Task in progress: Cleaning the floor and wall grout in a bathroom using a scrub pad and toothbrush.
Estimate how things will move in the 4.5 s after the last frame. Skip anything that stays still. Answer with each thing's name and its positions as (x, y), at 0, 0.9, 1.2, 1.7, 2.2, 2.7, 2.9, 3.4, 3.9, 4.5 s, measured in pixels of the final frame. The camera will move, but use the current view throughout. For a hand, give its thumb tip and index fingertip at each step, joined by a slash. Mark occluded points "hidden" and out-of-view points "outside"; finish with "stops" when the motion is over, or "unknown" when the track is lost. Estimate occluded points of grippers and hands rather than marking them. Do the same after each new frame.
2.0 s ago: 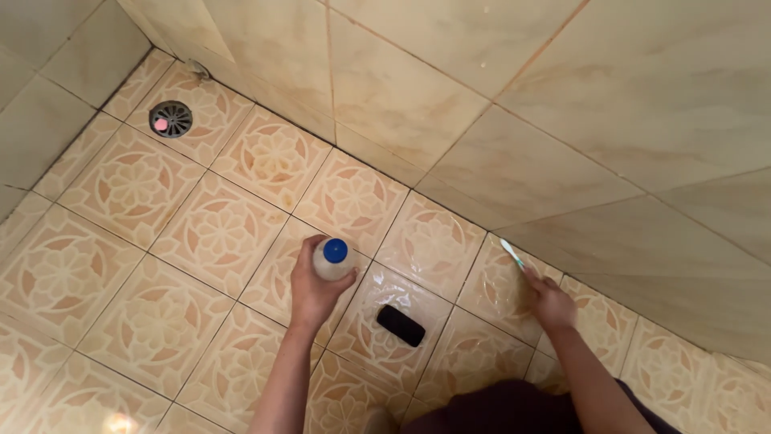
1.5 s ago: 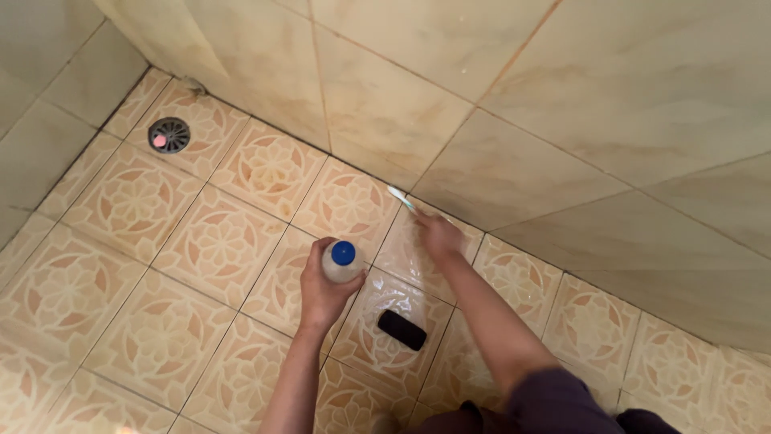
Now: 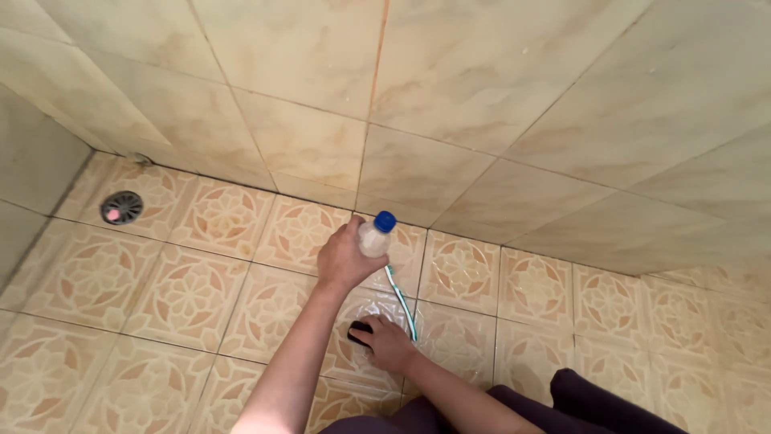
clear plastic bottle with blue cap: (369, 244) (387, 269) (387, 256) (420, 248) (375, 222) (360, 219) (349, 215) (339, 216) stops
black scrub brush: (366, 334) (501, 284) (491, 281) (480, 257) (461, 163) (407, 149) (397, 178) (376, 155) (391, 139) (368, 192)
left hand: (385, 258)/(364, 224) (416, 245)/(376, 228) (412, 221)/(378, 236) (448, 243)/(405, 214) (404, 226)/(361, 197) (386, 222)/(349, 200) (375, 218)/(336, 196) (366, 218)/(325, 199) (361, 217)/(319, 199) (360, 214)/(321, 198)
right hand: (370, 360)/(352, 333) (500, 301)/(480, 272) (491, 300)/(469, 275) (479, 277)/(463, 252) (459, 183)/(447, 168) (409, 174)/(394, 157) (401, 198)/(388, 185) (385, 178)/(371, 163) (398, 166)/(382, 151) (373, 218)/(359, 201)

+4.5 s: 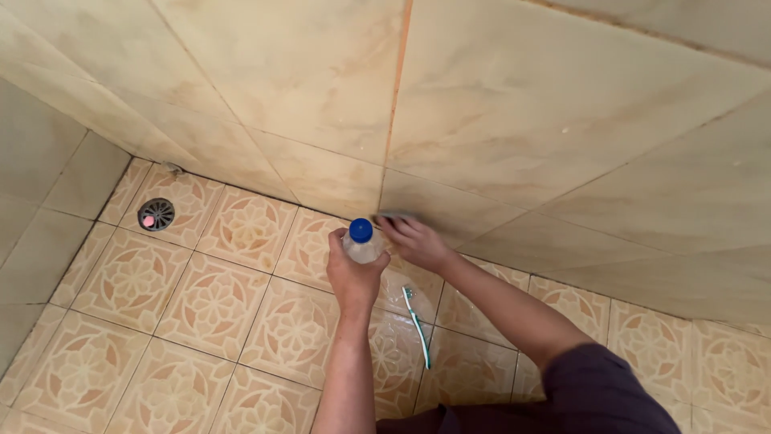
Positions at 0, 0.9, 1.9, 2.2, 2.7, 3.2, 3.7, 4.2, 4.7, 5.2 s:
clear plastic bottle with blue cap: (361, 248) (373, 244) (352, 240) (354, 236) (350, 238) (345, 239) (349, 241) (366, 244) (372, 243) (372, 244)
black scrub brush: (396, 221) (416, 237) (403, 229) (414, 232) (411, 213) (413, 212) (434, 189) (462, 234) (490, 256) (512, 240)
left hand: (387, 250)/(349, 231) (399, 245)/(362, 227) (380, 239)/(340, 224) (383, 237)/(343, 223) (378, 237)/(338, 223) (372, 238)/(328, 223) (376, 242)/(334, 226) (394, 246)/(352, 229) (401, 247)/(359, 227) (401, 248)/(358, 227)
right hand: (400, 244)/(387, 226) (415, 257)/(407, 243) (401, 249)/(390, 231) (413, 252)/(398, 232) (414, 227)/(397, 211) (419, 230)/(406, 208) (435, 208)/(422, 191) (460, 254)/(445, 238) (486, 276)/(469, 255) (516, 250)/(500, 239)

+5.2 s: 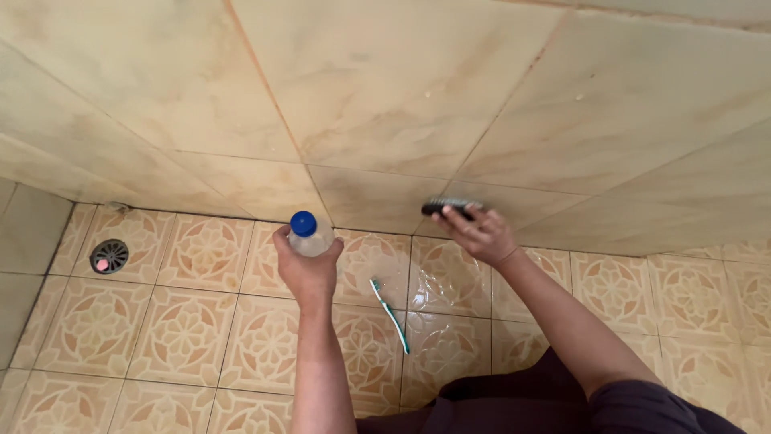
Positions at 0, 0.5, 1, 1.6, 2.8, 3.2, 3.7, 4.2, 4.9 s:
clear plastic bottle with blue cap: (311, 240) (316, 240) (330, 239) (333, 248) (330, 250) (345, 247) (350, 240) (350, 242) (342, 248)
black scrub brush: (452, 210) (460, 209) (522, 216) (586, 212) (475, 238) (496, 236) (541, 221) (573, 201) (546, 178)
left hand: (340, 238)/(293, 226) (345, 240)/(298, 228) (360, 238)/(313, 225) (361, 246)/(313, 231) (354, 248)/(308, 230) (370, 245)/(328, 229) (377, 241)/(329, 219) (375, 241)/(328, 222) (370, 248)/(321, 227)
right hand: (459, 219)/(440, 212) (461, 225)/(440, 218) (508, 225)/(514, 219) (561, 220)/(590, 209) (479, 237)/(485, 228) (505, 231)/(500, 231) (550, 221)/(538, 215) (597, 204)/(580, 198) (558, 172)/(551, 174)

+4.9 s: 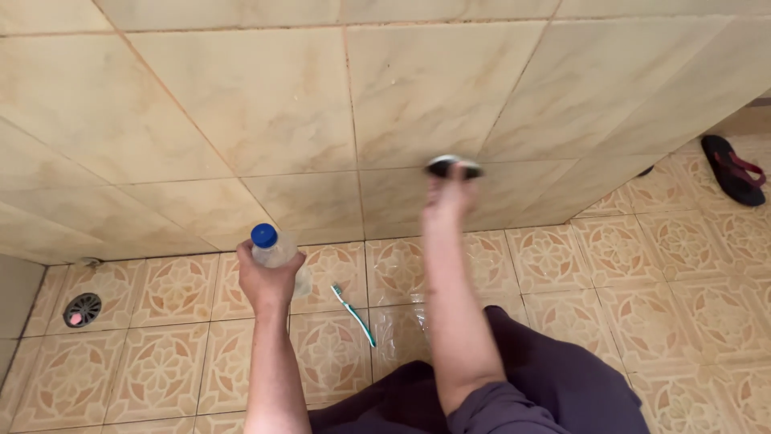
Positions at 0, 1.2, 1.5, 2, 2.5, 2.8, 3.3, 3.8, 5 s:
clear plastic bottle with blue cap: (278, 257) (287, 255) (305, 252) (325, 247) (327, 250) (323, 250) (309, 252) (256, 290) (195, 386)
black scrub brush: (454, 169) (472, 199) (511, 191) (533, 196) (540, 190) (486, 184) (372, 190) (338, 199) (367, 237)
left hand: (303, 253)/(257, 242) (311, 250)/(270, 237) (326, 247)/(288, 235) (345, 241)/(309, 229) (349, 245)/(312, 234) (343, 245)/(305, 235) (330, 247)/(287, 233) (281, 282)/(230, 275) (205, 348)/(170, 357)
right hand: (462, 162)/(459, 165) (467, 196)/(489, 193) (505, 186)/(534, 187) (529, 189)/(549, 188) (526, 188)/(562, 188) (464, 197)/(480, 184) (377, 204)/(366, 198) (349, 219)/(333, 206) (373, 251)/(365, 244)

